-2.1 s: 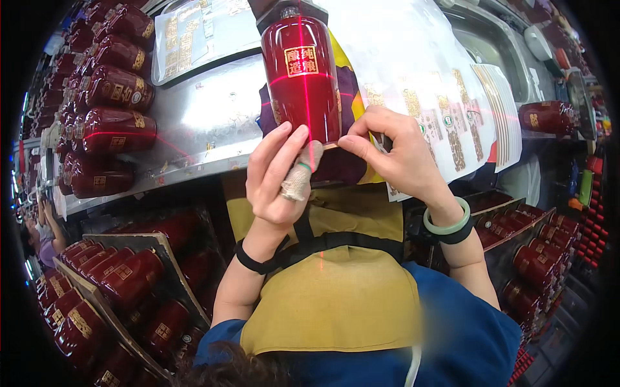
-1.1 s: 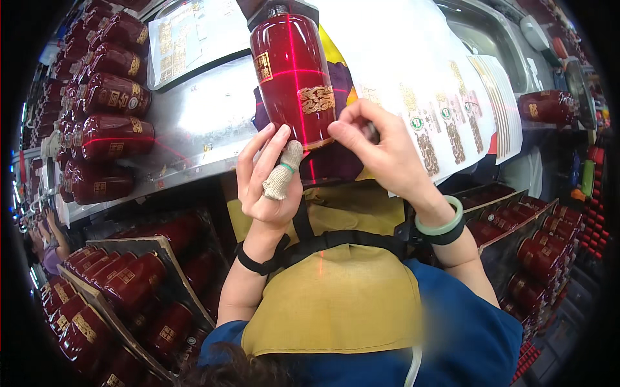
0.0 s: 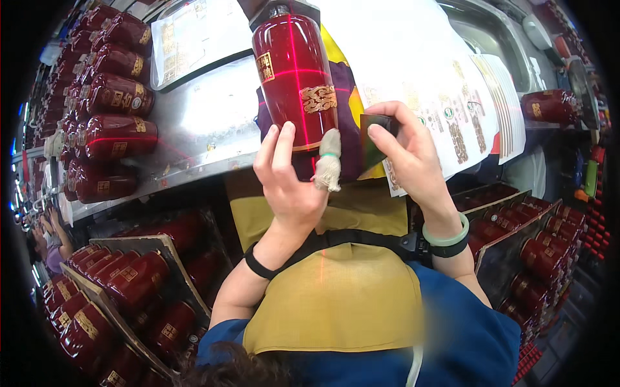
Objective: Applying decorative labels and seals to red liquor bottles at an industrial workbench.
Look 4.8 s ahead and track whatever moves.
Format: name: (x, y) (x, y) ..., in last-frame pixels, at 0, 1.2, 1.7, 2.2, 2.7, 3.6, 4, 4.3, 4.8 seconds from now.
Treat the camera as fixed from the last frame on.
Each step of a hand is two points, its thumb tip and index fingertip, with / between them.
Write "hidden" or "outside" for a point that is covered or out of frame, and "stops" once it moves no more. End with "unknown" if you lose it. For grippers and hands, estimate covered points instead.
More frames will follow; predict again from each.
red liquor bottle with gold decoration: (295, 81) (295, 76) (294, 79) (294, 79) (296, 80) (306, 77) (336, 155) (440, 193) (493, 337)
small dark scraper card: (376, 131) (346, 149) (350, 142) (356, 133) (354, 133) (387, 96) (407, 74) (508, 181) hidden
left hand: (326, 151)/(290, 128) (297, 140)/(298, 108) (293, 140)/(287, 105) (290, 150)/(265, 116) (300, 145)/(275, 108) (250, 90)/(247, 72) (318, 120)/(329, 91) (418, 211)/(426, 130) (452, 181)/(478, 135)
right hand: (375, 125)/(367, 112) (345, 128)/(345, 124) (354, 121)/(356, 119) (363, 115)/(364, 110) (318, 134)/(339, 123) (356, 108)/(352, 102) (384, 76)/(392, 66) (496, 195)/(497, 170) (505, 352)/(500, 353)

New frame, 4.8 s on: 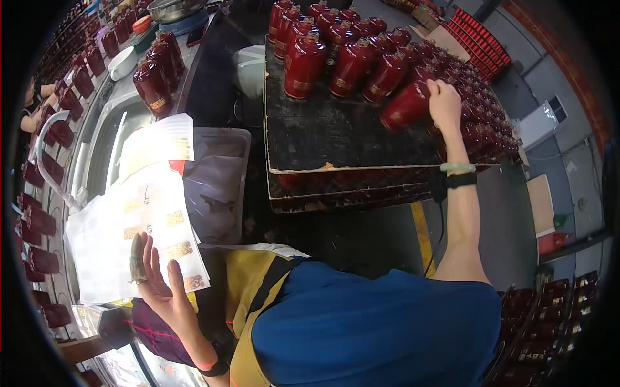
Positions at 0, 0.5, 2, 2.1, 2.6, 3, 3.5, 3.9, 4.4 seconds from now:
red liquor bottle with gold decoration: (409, 104) (423, 106) (117, 31) (88, 90) (155, 332) (151, 331) (148, 333) (150, 336) (152, 337)
left hand: (170, 263)/(138, 240) (165, 266)/(143, 247) (143, 318)/(123, 314) (151, 310)/(117, 307) (191, 341)/(157, 356) (183, 336)/(161, 350) (182, 336)/(152, 356) stops
right hand: (428, 81)/(431, 85) (437, 84)/(443, 89) (119, 10)/(123, 5) (82, 49)/(88, 49) (106, 325)/(117, 319) (109, 331)/(110, 320) (117, 177)/(121, 170) (141, 137)/(144, 122) (113, 174)/(115, 176)

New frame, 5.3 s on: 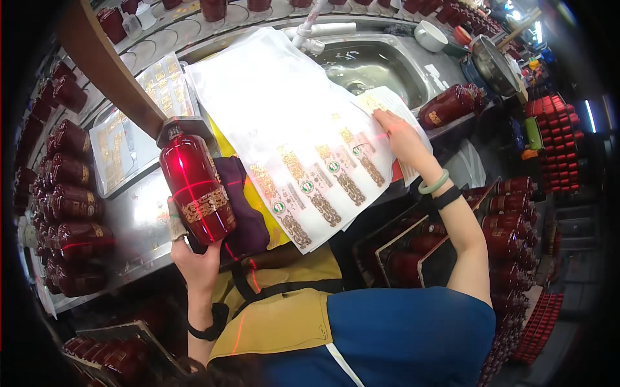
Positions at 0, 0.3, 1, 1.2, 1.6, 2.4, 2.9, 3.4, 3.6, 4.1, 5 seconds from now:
small dark scraper card: hidden hidden hidden hidden (336, 169) (294, 190) (276, 239) (272, 246) (267, 250) (269, 232) (269, 218)
thin gold decal strip: hidden hidden (406, 105) (384, 126) (311, 176) (261, 195) (237, 252) (235, 261) (233, 260) (228, 242) (224, 233)
left hand: (218, 230)/(173, 198) (218, 230)/(173, 198) (227, 228)/(176, 194) (225, 229)/(179, 197) (221, 226)/(207, 195) (240, 239)/(185, 207) (229, 255)/(203, 222) (230, 267)/(216, 234) (232, 270)/(218, 233) (217, 249)/(199, 224) (207, 234)/(182, 207)
right hand: (388, 128)/(380, 110) (390, 107)/(401, 94) (402, 79)/(400, 86) (376, 96)/(376, 105) (307, 173)/(311, 172) (267, 194)/(259, 197) (253, 252)/(239, 253) (250, 253)/(236, 257) (251, 255)/(229, 261) (239, 241)/(246, 236) (237, 227)/(248, 224)

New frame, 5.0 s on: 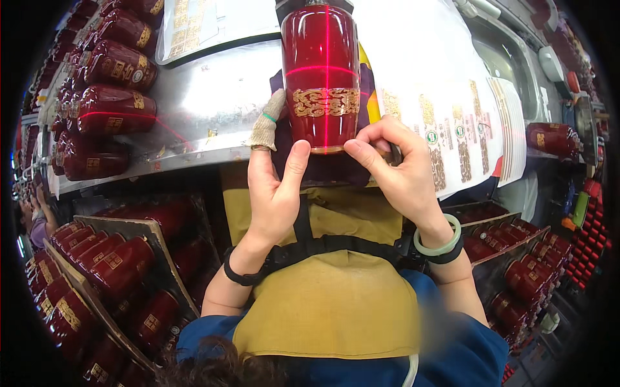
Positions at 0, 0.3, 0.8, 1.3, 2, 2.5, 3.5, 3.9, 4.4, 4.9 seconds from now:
thin gold decal strip: (327, 149) (328, 150) (330, 150) (331, 149) (327, 148) (331, 148) (331, 152) (332, 151) (336, 149) (342, 147)
right hand: (348, 148)/(361, 150) (349, 148)/(361, 150) (349, 148)/(360, 149) (349, 147)/(360, 149) (348, 145)/(363, 147) (348, 144)/(362, 147) (352, 156)/(363, 156) (353, 154)/(365, 154) (357, 148)/(367, 149) (371, 137)/(366, 147)

